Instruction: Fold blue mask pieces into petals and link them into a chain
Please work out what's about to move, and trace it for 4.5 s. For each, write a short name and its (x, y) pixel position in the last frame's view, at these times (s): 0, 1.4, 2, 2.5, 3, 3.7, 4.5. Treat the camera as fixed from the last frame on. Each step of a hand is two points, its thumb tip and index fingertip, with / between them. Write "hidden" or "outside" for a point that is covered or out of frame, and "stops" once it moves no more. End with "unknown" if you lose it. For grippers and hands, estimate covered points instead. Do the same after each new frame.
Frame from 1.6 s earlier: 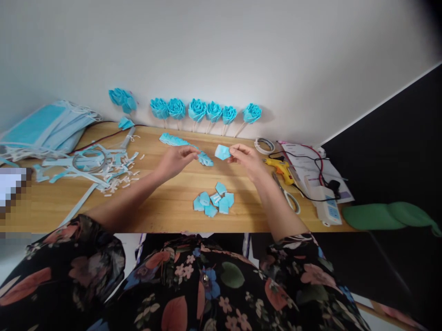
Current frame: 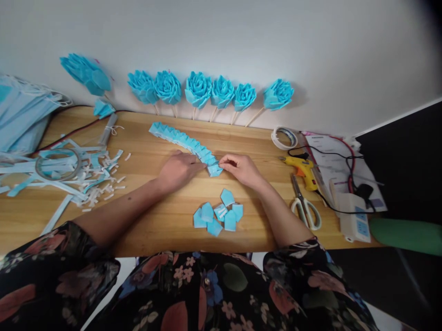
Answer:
right hand: (220, 165)/(219, 168) (224, 163)/(210, 168) (228, 161)/(214, 167) (225, 163)/(213, 167) (233, 155)/(227, 152) (244, 147)/(236, 155) (225, 165)/(211, 166)

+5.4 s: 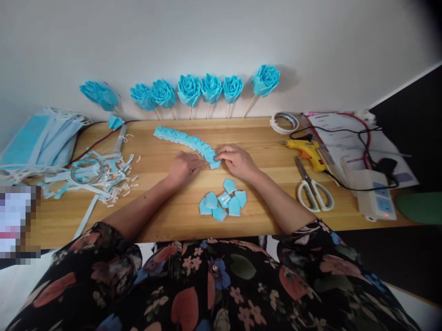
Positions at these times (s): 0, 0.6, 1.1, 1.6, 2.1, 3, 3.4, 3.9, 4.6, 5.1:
chain of linked blue petals: (188, 140) (188, 137) (187, 145) (188, 150) (196, 148) (226, 151) (228, 147) (235, 152) (225, 146) (232, 145)
left hand: (198, 163)/(207, 164) (197, 164)/(207, 167) (173, 157)/(176, 151) (188, 153)/(195, 158) (187, 135)/(196, 134) (220, 132)/(222, 137) (225, 127)/(222, 133) (237, 132)/(232, 131) (224, 114)/(221, 120) (236, 126)/(229, 131)
right hand: (226, 157)/(213, 161) (215, 152)/(214, 153) (214, 150)/(213, 153) (208, 152)/(210, 153) (208, 155)/(211, 155) (230, 128)/(222, 124) (241, 119)/(230, 120) (244, 115)/(245, 125) (238, 123)/(232, 133) (245, 119)/(247, 135)

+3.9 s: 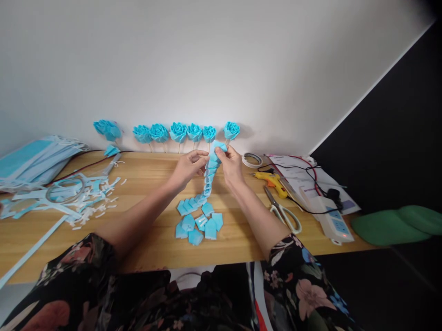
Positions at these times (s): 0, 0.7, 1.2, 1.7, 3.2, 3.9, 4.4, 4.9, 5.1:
chain of linked blue petals: (210, 173) (202, 167) (207, 165) (203, 160) (202, 149) (201, 147) (196, 148) (173, 147) (169, 153)
left hand: (211, 157)/(209, 158) (201, 144)/(199, 148) (209, 152)/(205, 156) (200, 139)/(196, 146) (199, 148)/(196, 138) (198, 150)/(197, 135) (198, 161)/(193, 140) (179, 158)/(169, 136) (175, 164)/(164, 144)
right hand: (216, 146)/(218, 154) (211, 150)/(209, 159) (215, 148)/(219, 161) (208, 152)/(211, 163) (211, 152)/(207, 165) (216, 151)/(210, 168) (202, 158)/(211, 171) (194, 166)/(194, 178) (190, 169)/(193, 179)

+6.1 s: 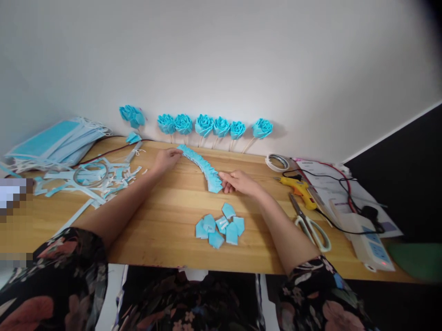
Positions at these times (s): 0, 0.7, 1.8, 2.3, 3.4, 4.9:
folded blue mask petal: (229, 211) (229, 211) (227, 215) (226, 190) (213, 181) (210, 187)
left hand: (180, 155)/(183, 154) (173, 154)/(178, 151) (222, 243)/(229, 247) (217, 188)/(223, 203) (209, 176)/(205, 186) (213, 186)/(208, 191)
right hand: (218, 174)/(223, 189) (237, 176)/(243, 186) (225, 207)/(229, 206) (230, 195)/(235, 190) (215, 186)/(211, 169) (214, 183)/(215, 180)

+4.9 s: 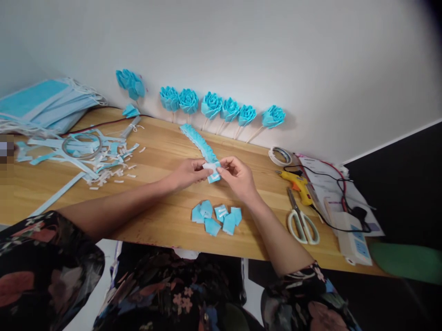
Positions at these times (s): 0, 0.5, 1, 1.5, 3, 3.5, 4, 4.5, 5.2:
right hand: (217, 169)/(217, 165) (218, 168)/(215, 167) (216, 167)/(217, 162) (216, 172)/(213, 156) (216, 169)/(218, 172) (219, 165)/(219, 174) (222, 170)/(216, 159) (217, 173)/(215, 174) (216, 171)/(214, 170)

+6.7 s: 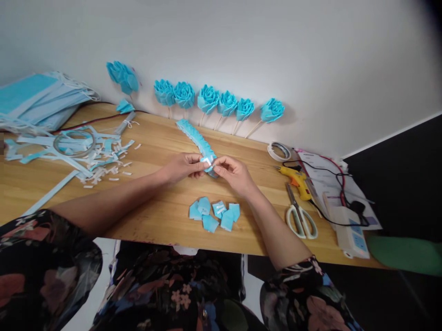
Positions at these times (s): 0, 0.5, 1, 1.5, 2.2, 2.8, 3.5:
right hand: (213, 168)/(213, 169) (212, 168)/(213, 169) (211, 167)/(212, 161) (217, 160)/(211, 158) (212, 167)/(206, 159) (209, 169)/(204, 161) (210, 167)/(206, 154)

